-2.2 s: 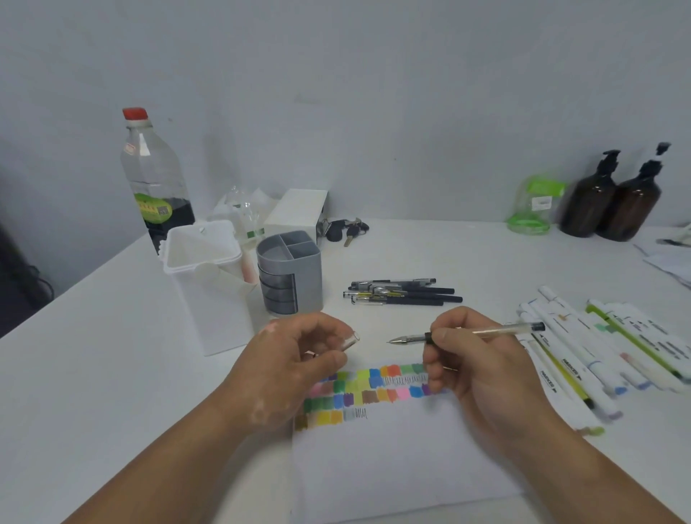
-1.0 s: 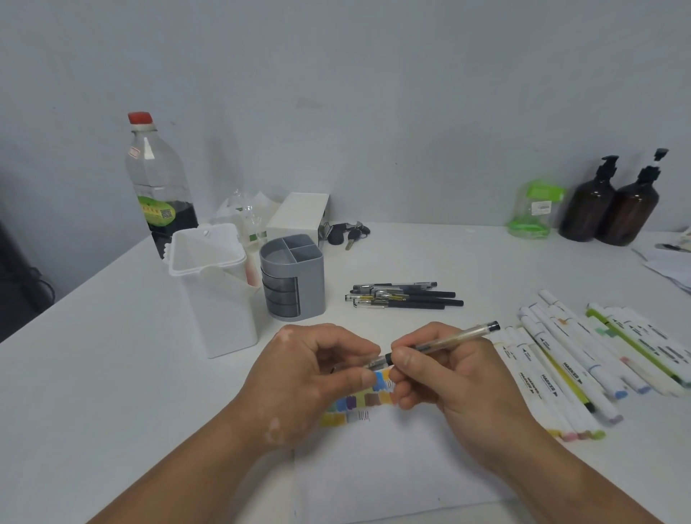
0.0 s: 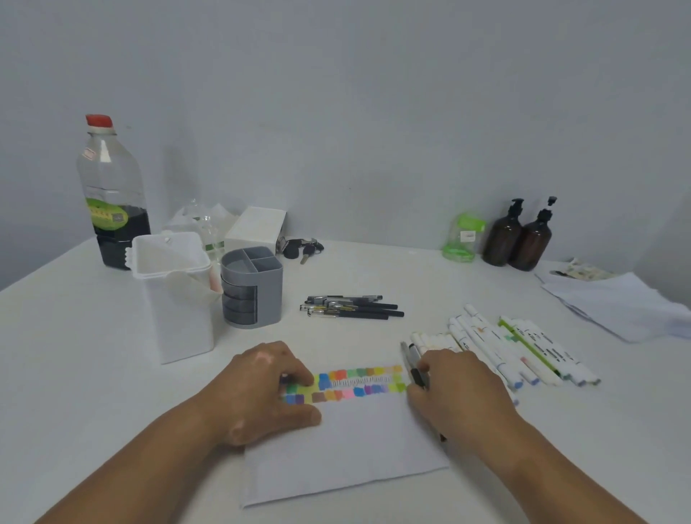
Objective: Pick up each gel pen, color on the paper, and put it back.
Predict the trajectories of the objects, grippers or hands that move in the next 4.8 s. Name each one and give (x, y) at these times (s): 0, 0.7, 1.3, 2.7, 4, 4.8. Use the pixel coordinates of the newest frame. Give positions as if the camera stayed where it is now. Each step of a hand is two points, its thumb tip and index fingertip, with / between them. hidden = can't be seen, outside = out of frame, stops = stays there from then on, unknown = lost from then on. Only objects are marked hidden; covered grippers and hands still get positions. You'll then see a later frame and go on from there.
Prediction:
black gel pen: (351, 314) (344, 311) (349, 334) (404, 342) (353, 372) (351, 373)
left hand: (326, 410)/(317, 380) (289, 356)/(293, 357) (288, 338)/(290, 329) (297, 364)/(297, 377) (309, 388)/(294, 378) (309, 389)/(294, 377)
right hand: (413, 378)/(419, 381) (375, 306)/(367, 308) (352, 334)/(352, 336) (391, 346)/(364, 344) (322, 392)/(321, 401) (319, 395)/(320, 403)

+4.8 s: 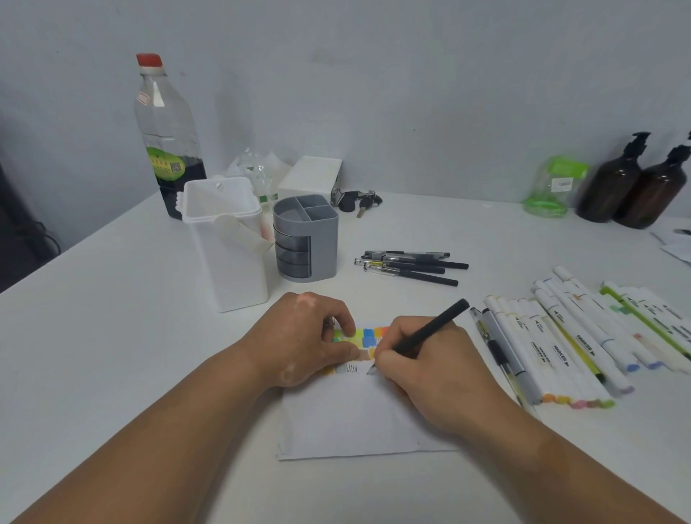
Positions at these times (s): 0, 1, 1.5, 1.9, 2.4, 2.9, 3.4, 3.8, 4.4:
black gel pen: (419, 337) (445, 307) (434, 307) (170, 491) outside hidden hidden hidden hidden
left hand: (367, 350)/(350, 335) (388, 331)/(386, 306) (394, 330)/(384, 307) outside/(92, 519) outside outside outside (287, 462)/(292, 455) (354, 307)/(356, 315)
right hand: (378, 358)/(380, 366) (416, 311)/(420, 316) (403, 307)/(407, 313) outside outside outside outside (432, 472)/(441, 487) (448, 277)/(439, 285)

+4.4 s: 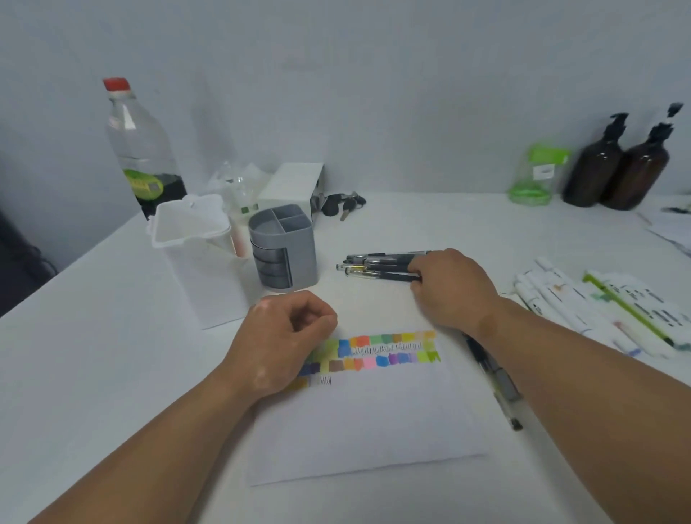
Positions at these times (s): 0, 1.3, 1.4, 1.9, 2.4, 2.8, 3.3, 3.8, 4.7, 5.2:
black gel pen: (395, 276) (396, 324) (438, 314) (391, 352) (386, 358) (389, 354) (441, 314) (442, 312) (381, 350) (441, 376)
left hand: (331, 316)/(333, 324) (368, 340)/(369, 336) (348, 344)/(349, 338) (347, 368)/(336, 353) (346, 367)/(337, 350) (347, 368)/(337, 348) (305, 323)/(310, 314) (347, 327)/(355, 310) (348, 335)/(356, 323) (351, 345)/(351, 333)
right hand: (427, 277)/(420, 285) (388, 313)/(395, 326) (426, 306)/(410, 311) (358, 374)/(353, 379) (358, 379)/(354, 384) (363, 373)/(362, 381) (398, 322)/(403, 330) (408, 318)/(407, 320) (426, 305)/(385, 332) (424, 357)/(433, 350)

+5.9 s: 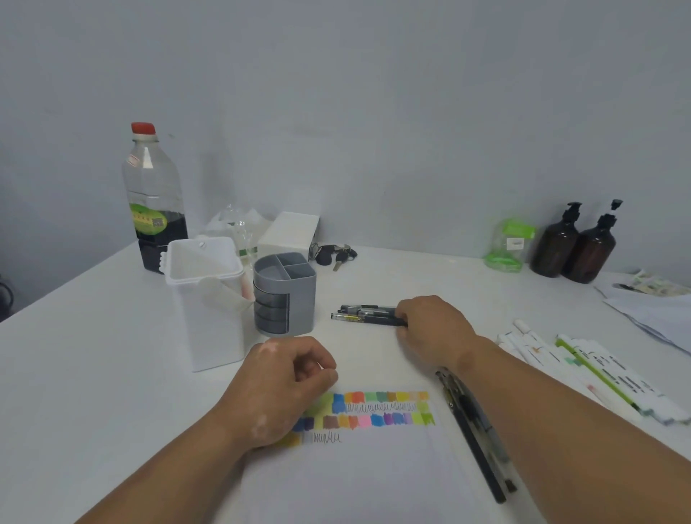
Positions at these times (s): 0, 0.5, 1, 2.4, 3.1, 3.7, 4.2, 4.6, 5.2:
black gel pen with yellow label: (377, 320) (379, 341) (384, 366) (400, 402) (433, 378) (446, 359) (409, 373) (408, 373) (428, 419)
left hand: (336, 368)/(334, 371) (326, 350)/(333, 332) (363, 370)/(368, 384) (343, 417)/(331, 394) (326, 393)/(316, 370) (346, 370)/(354, 358) (366, 385)/(369, 374) (362, 378)/(370, 364) (345, 388)/(349, 374)
right hand: (407, 321)/(402, 324) (400, 341)/(398, 346) (370, 366)/(372, 368) (364, 429)/(357, 431) (390, 392)/(389, 402) (414, 361)/(413, 362) (381, 378)/(377, 374) (385, 369)/(379, 370) (407, 408)/(420, 413)

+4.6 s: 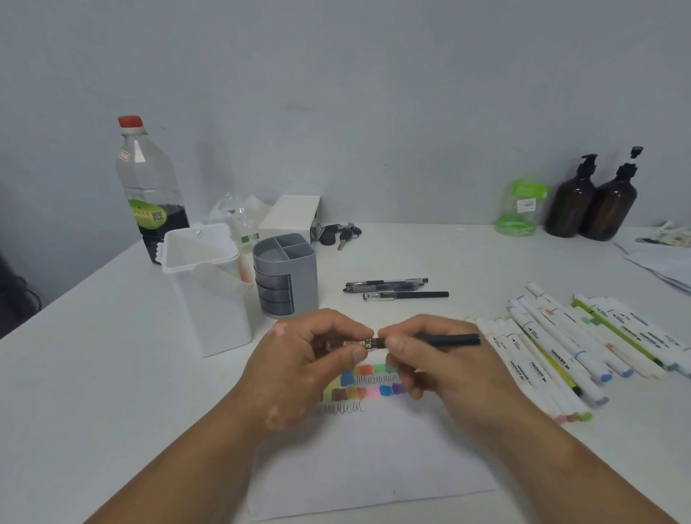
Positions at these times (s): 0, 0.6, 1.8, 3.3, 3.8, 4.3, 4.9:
black gel pen with yellow label: (408, 341) (434, 387) (465, 400) stops
black gel pen: (406, 295) (406, 295) (405, 298) (408, 349) (400, 362) (400, 363) (416, 352)
left hand: (363, 351)/(370, 336) (350, 363)/(352, 348) (336, 371)/(334, 358) (350, 382)/(335, 371) (342, 382)/(331, 374) (343, 381)/(332, 371) (342, 381)/(332, 347)
right hand: (384, 339)/(380, 342) (414, 378)/(427, 382) (435, 296)/(423, 298) (388, 363)/(372, 372) (369, 388)/(364, 392) (371, 388)/(365, 393) (381, 371)/(382, 384)

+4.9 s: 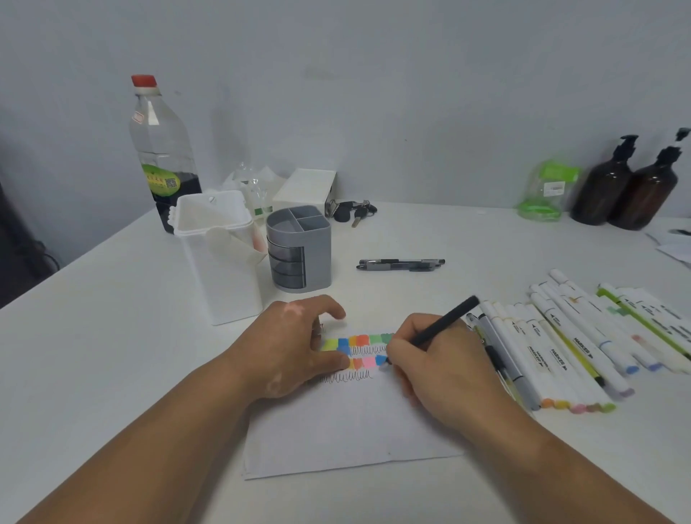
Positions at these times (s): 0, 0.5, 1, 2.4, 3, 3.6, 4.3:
black gel pen: (432, 331) (463, 299) (422, 313) (471, 388) (471, 388) (471, 388) hidden
gray retractable gel pen: (398, 266) (398, 266) (398, 266) (394, 265) (399, 279) (407, 319) (432, 324)
left hand: (353, 356)/(344, 322) (352, 314)/(360, 301) (375, 335)/(382, 318) (349, 312)/(349, 317) (349, 311)/(350, 315) (350, 337)/(348, 332) (356, 359)/(348, 349)
right hand: (394, 348)/(395, 361) (432, 305)/(429, 303) (391, 321)/(387, 318) (418, 262)/(405, 265) (389, 288)/(391, 279) (398, 308)/(415, 224) (389, 335)/(395, 353)

